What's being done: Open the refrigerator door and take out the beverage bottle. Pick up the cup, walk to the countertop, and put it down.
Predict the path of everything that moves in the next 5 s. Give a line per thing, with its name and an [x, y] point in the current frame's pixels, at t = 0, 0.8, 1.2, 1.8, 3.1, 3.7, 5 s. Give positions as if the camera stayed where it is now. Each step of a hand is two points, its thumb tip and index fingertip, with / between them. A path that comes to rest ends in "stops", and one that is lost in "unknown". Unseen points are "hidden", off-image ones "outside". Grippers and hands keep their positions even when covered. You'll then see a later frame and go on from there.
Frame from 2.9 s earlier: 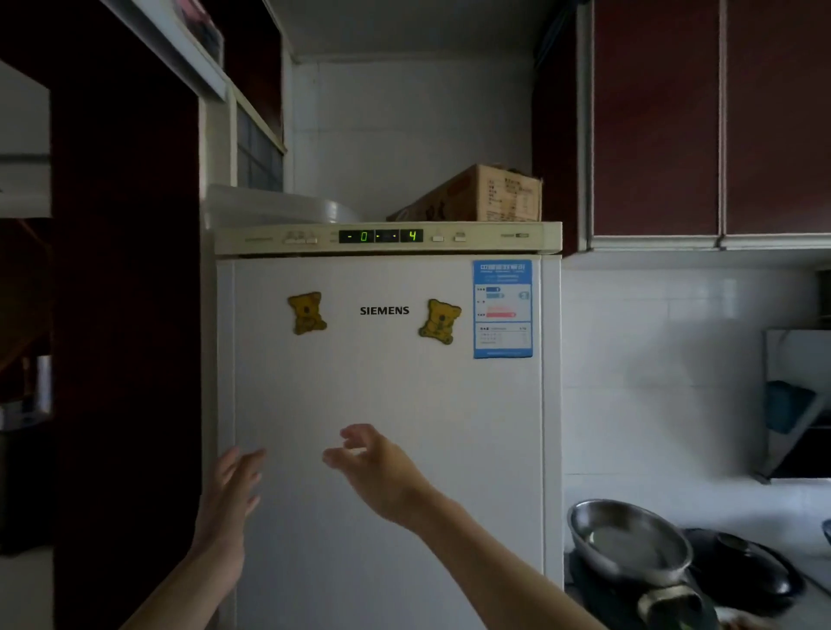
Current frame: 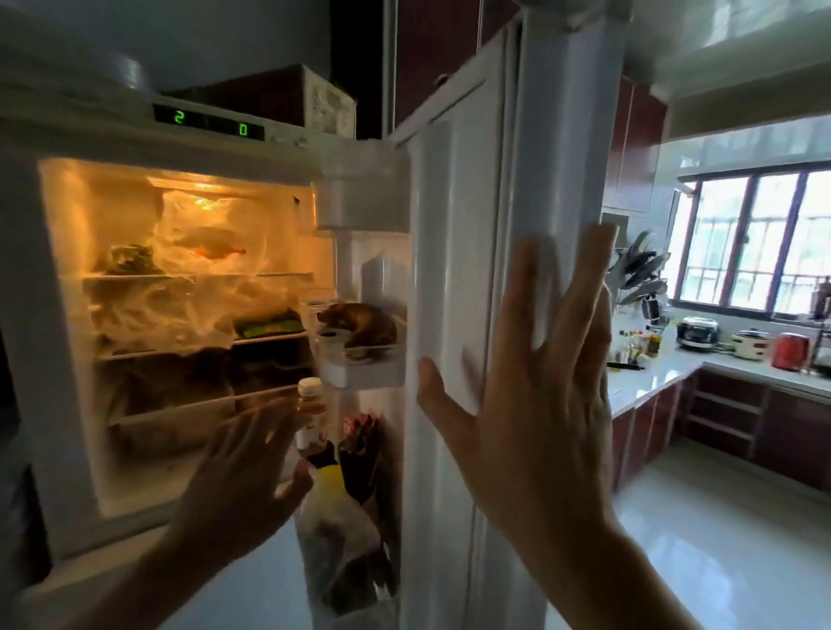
white refrigerator door: [454, 390] [494, 368] [473, 365] [309, 353] [216, 343] [202, 351] [202, 351]
small clear beverage bottle: [310, 422] hidden hidden [494, 380] [191, 357] [290, 375] [802, 522]
white bottle cap: [309, 387] hidden hidden [458, 317] [216, 337] [315, 355] [789, 520]
right hand: [415, 359]/[536, 244] [510, 344]/[612, 249] [478, 362]/[555, 258] [455, 421]/[537, 291] [184, 380]/[199, 310] [276, 395]/[301, 332] outside

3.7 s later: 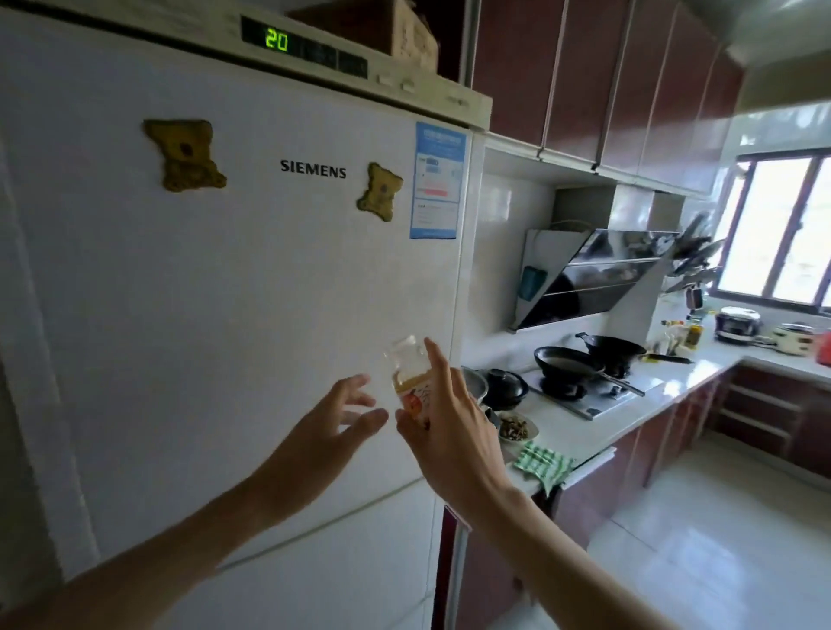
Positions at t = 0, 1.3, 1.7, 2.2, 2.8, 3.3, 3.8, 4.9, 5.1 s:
small clear beverage bottle: [415, 387] outside outside outside outside outside outside [829, 528] [788, 561]
white bottle cap: [404, 351] outside outside outside outside outside outside [682, 521] [632, 561]
white mug: hidden outside outside outside outside outside outside [788, 499] [741, 512]
left hand: [389, 413]/[379, 371] outside outside outside outside outside outside outside/[807, 519] [797, 559]/[761, 558]
right hand: [396, 410]/[432, 333] outside outside outside outside outside outside [821, 515]/[789, 504] [780, 526]/[737, 513]

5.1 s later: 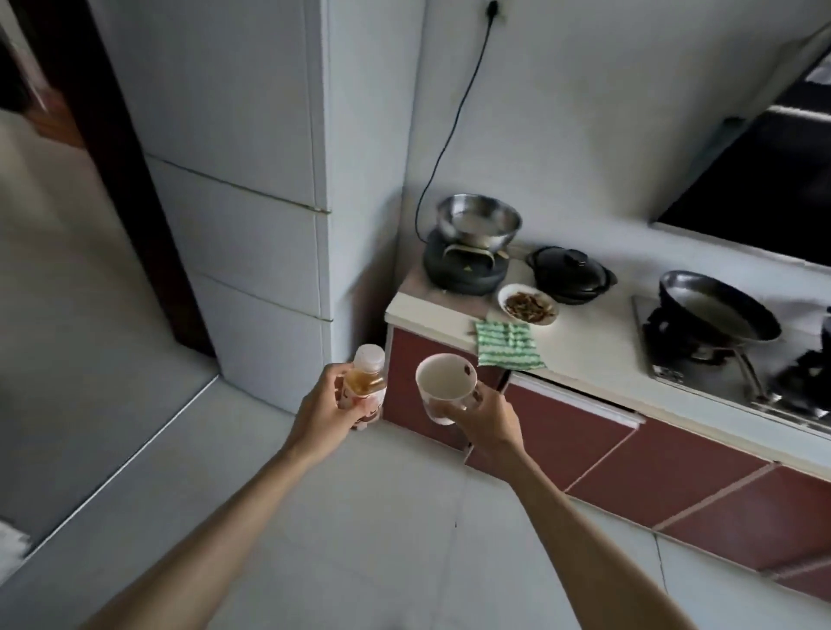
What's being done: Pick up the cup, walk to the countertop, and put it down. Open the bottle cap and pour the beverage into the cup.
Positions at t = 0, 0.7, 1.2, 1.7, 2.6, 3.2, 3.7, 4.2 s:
small clear beverage bottle: [364, 391] [396, 284] [429, 278] [422, 287] hidden hidden hidden hidden
white bottle cap: [369, 357] [392, 262] [432, 263] [426, 280] hidden hidden hidden hidden
white mug: [445, 384] [448, 286] [466, 283] [450, 292] stops
left hand: [379, 405]/[358, 376] [405, 289]/[390, 277] [438, 282]/[427, 269] [429, 296]/[423, 283] [422, 303]/[420, 288] [424, 290]/[419, 287] [420, 304]/[418, 291] [422, 304]/[419, 291]
right hand: [433, 403]/[453, 392] [441, 294]/[453, 289] [457, 286]/[473, 289] [438, 293]/[454, 298] [423, 286]/[424, 273] [426, 291]/[419, 275] [424, 287]/[425, 270] [429, 295]/[425, 278]

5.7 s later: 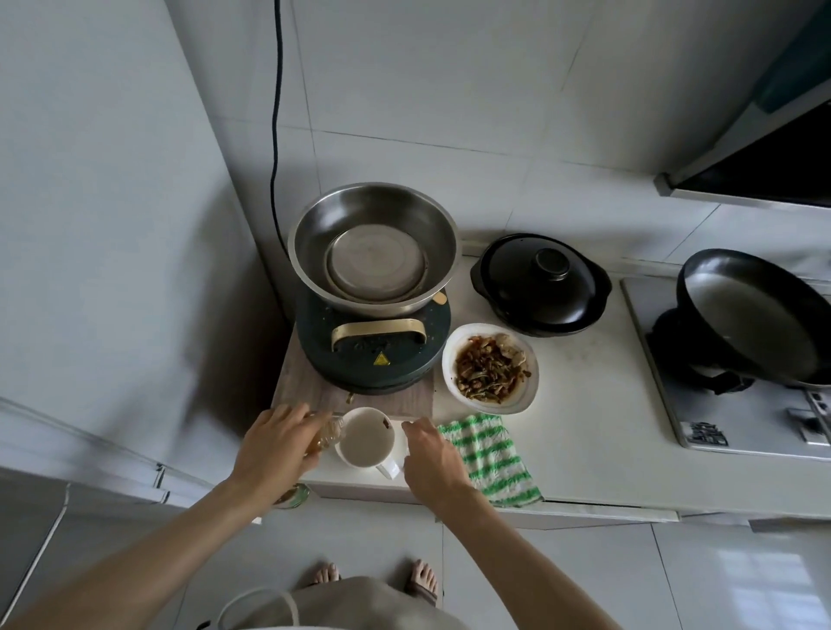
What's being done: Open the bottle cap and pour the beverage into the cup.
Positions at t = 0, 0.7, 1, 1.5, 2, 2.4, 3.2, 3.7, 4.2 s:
left hand: [312, 468]/[327, 424] [311, 471]/[329, 430] [312, 473]/[327, 431] [307, 479]/[324, 431] [302, 481]/[323, 432] [308, 470]/[329, 425] [302, 468]/[324, 426] [297, 468]/[320, 426] [295, 471]/[319, 429]

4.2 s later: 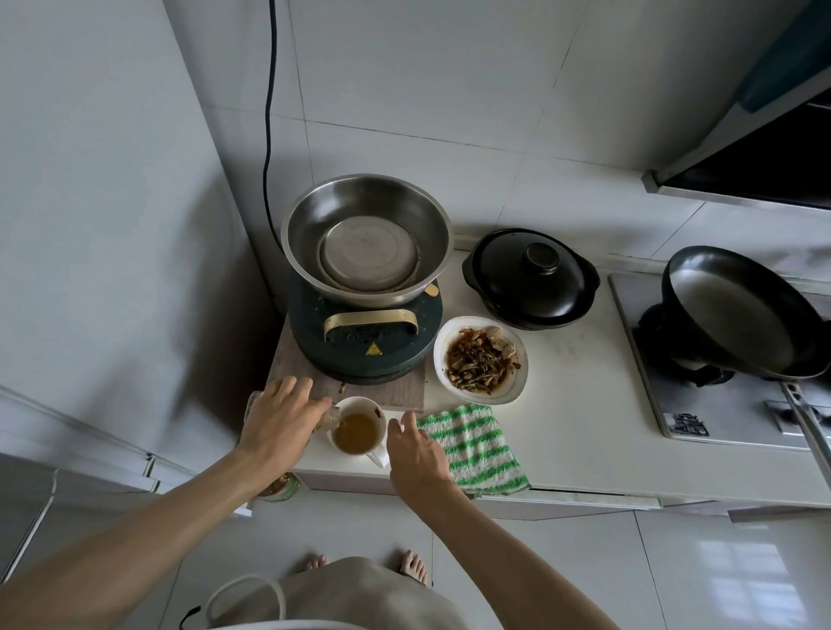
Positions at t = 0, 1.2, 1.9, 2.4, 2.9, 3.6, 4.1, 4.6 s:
small clear beverage bottle: [296, 414] [297, 416] [295, 416] [297, 414] [307, 430] [308, 437] [282, 427] [277, 428]
white bottle cap: hidden hidden hidden hidden hidden [329, 408] [308, 412] [303, 413]
left hand: [286, 458]/[311, 417] [287, 468]/[313, 429] [283, 460]/[312, 424] [293, 450]/[319, 420] [304, 461]/[323, 413] [326, 453]/[331, 409] [301, 450]/[308, 401] [293, 452]/[295, 404]
right hand: [406, 459]/[399, 423] [412, 457]/[404, 425] [411, 460]/[405, 431] [416, 463]/[408, 433] [419, 489]/[413, 446] [327, 427]/[325, 387] [312, 401]/[310, 409] [292, 393]/[315, 416]

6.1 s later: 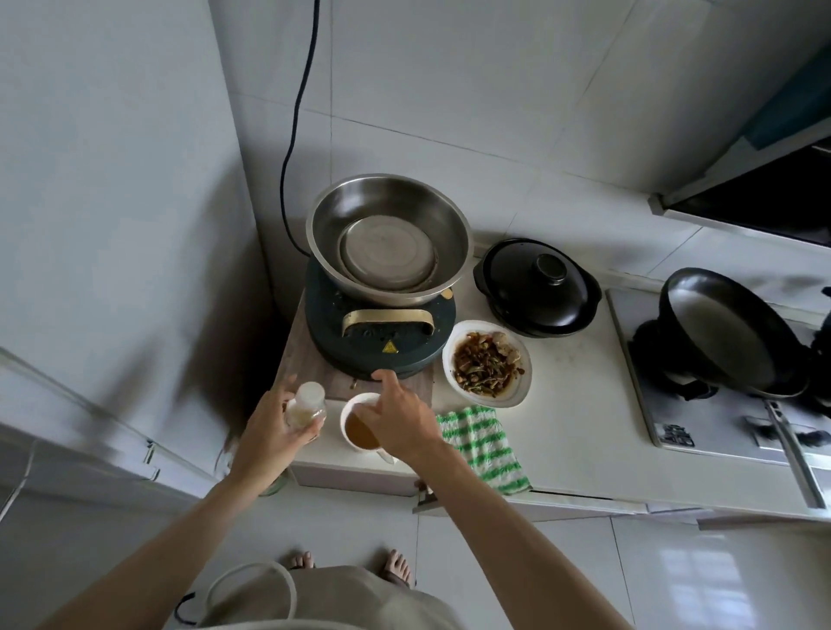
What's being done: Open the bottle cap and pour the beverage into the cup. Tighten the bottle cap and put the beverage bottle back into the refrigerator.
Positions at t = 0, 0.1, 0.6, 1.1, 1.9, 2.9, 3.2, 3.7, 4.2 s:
small clear beverage bottle: [303, 412] [306, 416] [318, 417] [318, 417] [144, 445] hidden hidden hidden hidden
white bottle cap: [310, 395] [308, 404] [320, 402] [320, 402] [134, 403] hidden hidden hidden hidden
white mug: [364, 425] [364, 425] [372, 426] [365, 425] [304, 489] hidden hidden hidden hidden
left hand: [326, 425]/[302, 385] [331, 429]/[308, 387] [333, 443]/[306, 389] [318, 450]/[295, 396] [136, 477]/[109, 408] unknown
right hand: [355, 407]/[373, 379] [380, 422]/[399, 396] [364, 464]/[405, 403] [338, 452]/[393, 396] [87, 497]/[128, 419] unknown

